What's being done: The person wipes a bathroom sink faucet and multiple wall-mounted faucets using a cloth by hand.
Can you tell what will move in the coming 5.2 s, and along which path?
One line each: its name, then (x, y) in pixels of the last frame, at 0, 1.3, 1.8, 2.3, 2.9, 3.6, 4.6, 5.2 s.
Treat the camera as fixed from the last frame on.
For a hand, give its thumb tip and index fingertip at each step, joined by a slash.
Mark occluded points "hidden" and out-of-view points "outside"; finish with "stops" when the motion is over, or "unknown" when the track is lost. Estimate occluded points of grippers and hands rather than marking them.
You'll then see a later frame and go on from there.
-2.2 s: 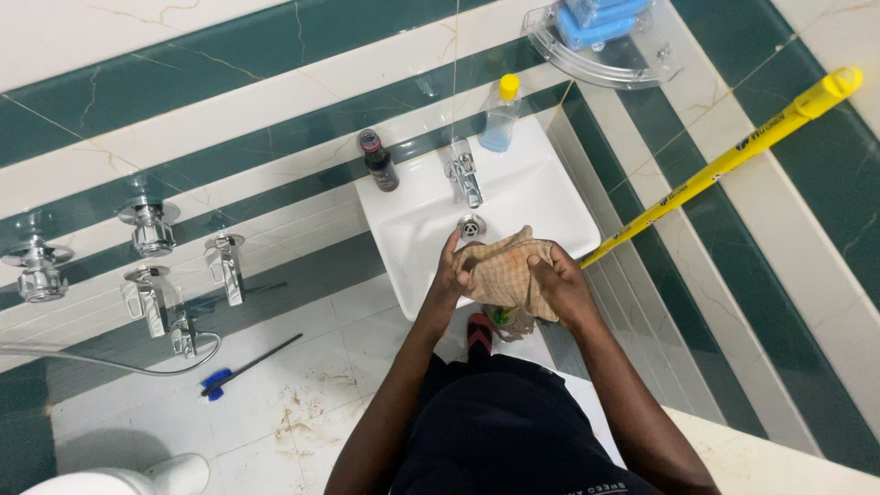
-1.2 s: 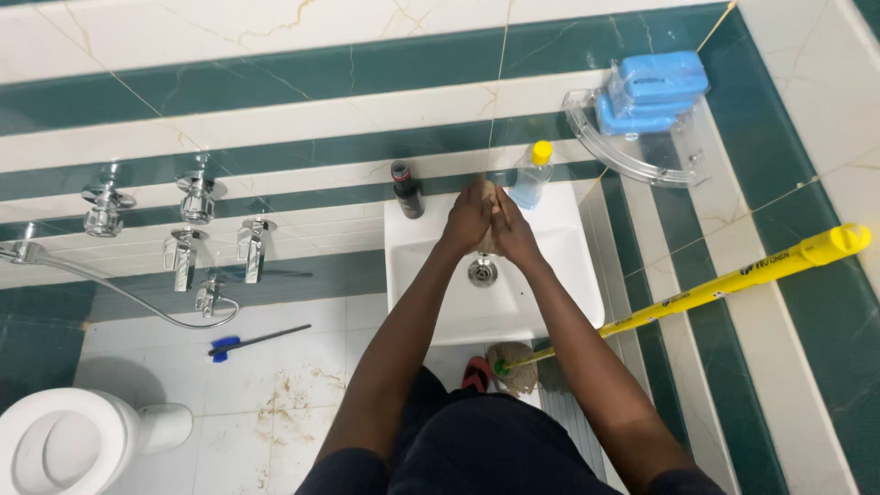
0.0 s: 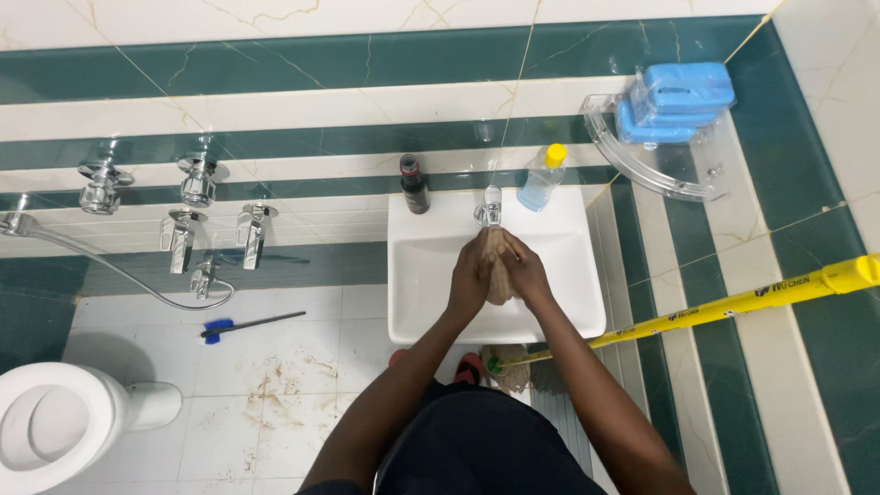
beige checked cloth: (498, 267) (499, 261) (488, 256) (487, 300) (493, 189) (487, 207) (490, 243) (487, 245)
left hand: (490, 256)/(484, 229) (488, 231)/(487, 241) (484, 228)/(481, 237) (487, 279)/(478, 276) (494, 199)/(485, 167) (500, 179)/(492, 185) (490, 242)/(484, 218) (489, 244)/(483, 212)
right hand: (503, 247)/(504, 231) (500, 230)/(510, 234) (499, 230)/(504, 222) (497, 275)/(499, 262) (497, 198)/(501, 179) (493, 172)/(486, 179) (499, 223)/(503, 205) (496, 241)/(501, 209)

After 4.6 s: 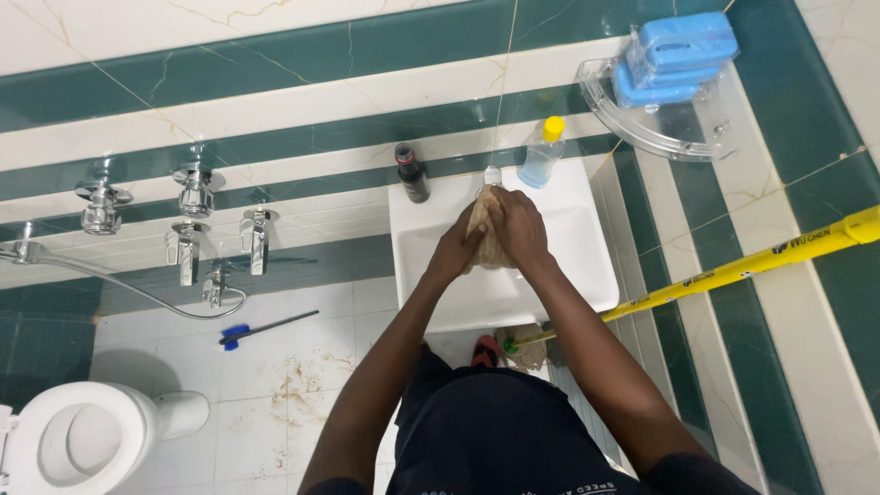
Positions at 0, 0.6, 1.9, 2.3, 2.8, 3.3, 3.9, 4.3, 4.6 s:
beige checked cloth: (484, 227) (481, 228) (489, 231) (493, 228) (497, 240) (484, 238) (494, 238) (479, 216) (476, 222)
left hand: (484, 225)/(477, 201) (483, 228)/(475, 196) (475, 229)/(460, 214) (491, 226)/(475, 195) (496, 227)/(478, 202) (480, 215)/(489, 208) (484, 246)/(465, 213) (473, 204)/(459, 173) (470, 210)/(465, 189)
right hand: (491, 206)/(494, 187) (490, 223)/(492, 191) (498, 237)/(512, 215) (498, 219)/(504, 197) (504, 218)/(496, 221) (479, 206)/(506, 205) (498, 224)/(501, 217) (494, 194)/(493, 175) (486, 199)/(481, 183)

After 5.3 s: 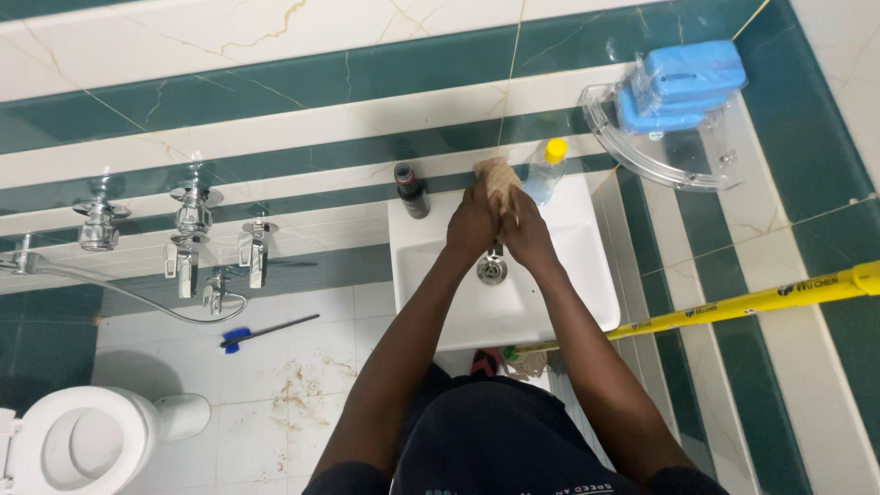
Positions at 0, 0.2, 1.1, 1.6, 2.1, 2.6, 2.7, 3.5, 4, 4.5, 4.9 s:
beige checked cloth: (499, 186) (493, 186) (486, 171) (489, 194) (491, 215) (485, 223) (479, 220) (473, 224) (471, 237) (504, 219) (483, 203)
left hand: (499, 196)/(480, 171) (482, 179)/(486, 187) (480, 186)/(472, 170) (487, 225)/(481, 187) (492, 243)/(487, 208) (487, 236)/(472, 210) (485, 229)/(469, 203) (475, 238)/(470, 221) (464, 222)/(467, 204) (496, 233)/(478, 200) (487, 188)/(482, 189)
right hand: (505, 208)/(515, 183) (494, 180)/(485, 181) (491, 188)/(496, 168) (494, 218)/(498, 199) (499, 239)/(499, 229) (489, 228)/(504, 201) (483, 234)/(490, 217) (489, 245)/(507, 216) (471, 225)/(488, 198) (506, 236)/(524, 206) (491, 204)/(490, 185)

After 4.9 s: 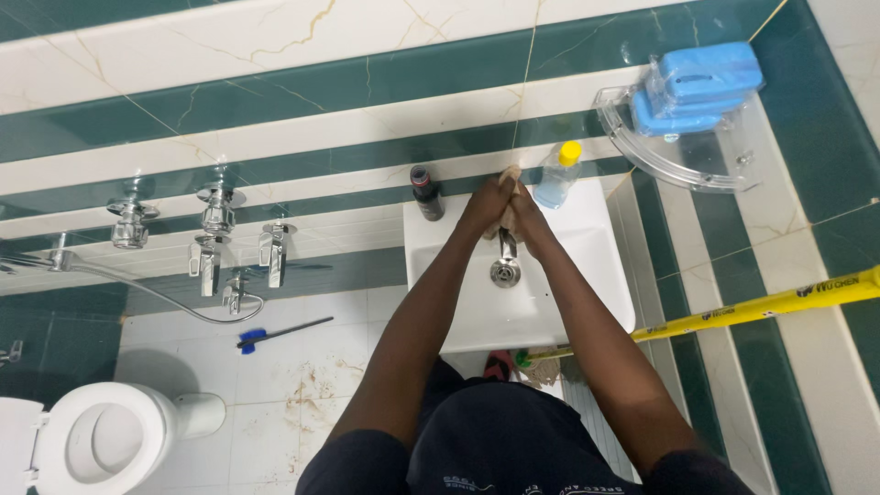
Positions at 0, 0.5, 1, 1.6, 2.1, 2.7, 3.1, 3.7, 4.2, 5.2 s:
beige checked cloth: (507, 197) (519, 194) (518, 253) (504, 247) (506, 256) (513, 243) (539, 191) (522, 186) (515, 246) (511, 207)
left hand: (512, 180)/(506, 182) (514, 206)/(517, 178) (510, 243)/(510, 241) (500, 215)/(495, 218) (501, 225)/(492, 222) (507, 226)/(495, 225) (534, 202)/(531, 161) (528, 208)/(510, 176) (518, 285)/(504, 247) (490, 205)/(470, 184)
right hand: (515, 197)/(515, 178) (521, 217)/(526, 198) (524, 241)/(527, 216) (504, 219)/(524, 215) (515, 220)/(515, 208) (521, 222)/(514, 220) (543, 209)/(540, 205) (531, 208)/(523, 195) (542, 260)/(527, 241) (534, 214)/(550, 185)

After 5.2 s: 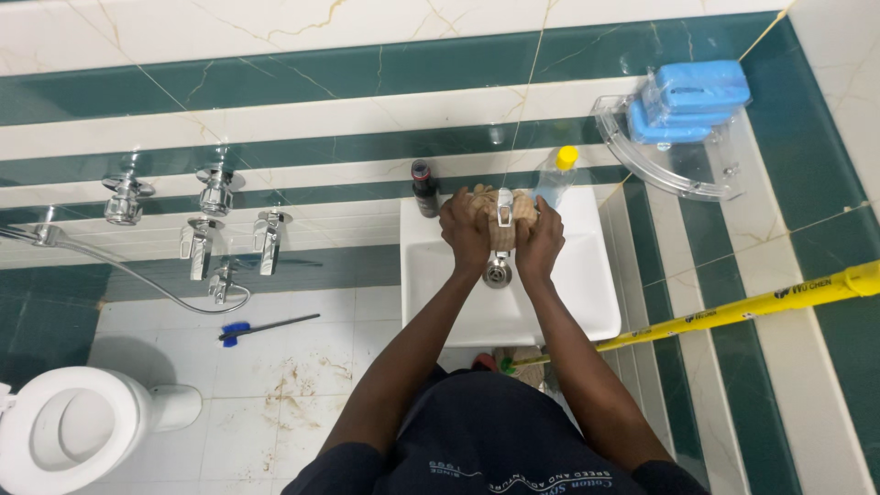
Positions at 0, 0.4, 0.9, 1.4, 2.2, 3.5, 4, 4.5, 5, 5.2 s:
beige checked cloth: (502, 217) (499, 233) (500, 239) (507, 252) (506, 243) (329, 349) (288, 232) (317, 241) (315, 237) (307, 235)
left hand: (481, 215)/(463, 193) (482, 210)/(491, 199) (484, 237)/(461, 218) (502, 230)/(493, 215) (502, 226)/(493, 231) (300, 365)/(281, 332) (291, 240)/(259, 213) (314, 245)/(305, 231) (298, 255)/(285, 229) (307, 261)/(303, 227)
right hand: (523, 225)/(540, 198) (515, 224)/(508, 196) (528, 238)/(528, 219) (514, 229)/(507, 232) (509, 229)/(511, 234) (348, 331)/(351, 304) (337, 232)/(353, 213) (323, 233)/(324, 251) (324, 250)/(334, 236) (313, 243)/(312, 219)

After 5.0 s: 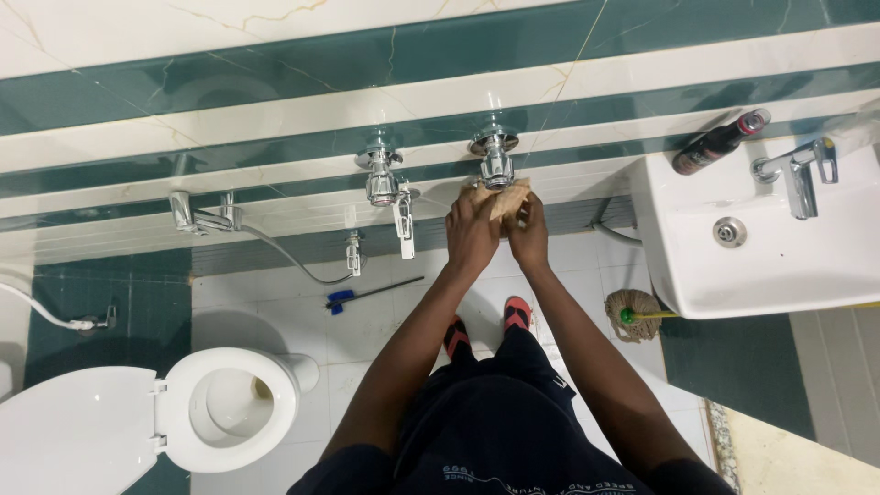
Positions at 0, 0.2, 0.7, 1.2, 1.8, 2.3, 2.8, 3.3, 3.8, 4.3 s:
beige checked cloth: (506, 202) (491, 200) (490, 200) (497, 229) (485, 237) (483, 230) (499, 242) (507, 241) (493, 244) (497, 238)
left hand: (493, 223)/(489, 196) (492, 229)/(485, 193) (486, 220)/(485, 187) (488, 239)/(479, 208) (481, 225)/(476, 206) (478, 217)/(475, 206) (489, 245)/(491, 219) (500, 254)/(494, 220) (487, 249)/(486, 242) (498, 241)/(481, 230)
right hand: (508, 216)/(514, 199) (500, 208)/(497, 183) (498, 213)/(498, 182) (505, 228)/(513, 207) (485, 222)/(492, 216) (484, 214)/(499, 194) (505, 225)/(492, 229) (509, 227)/(510, 222) (491, 230)/(496, 229) (494, 227)/(501, 223)

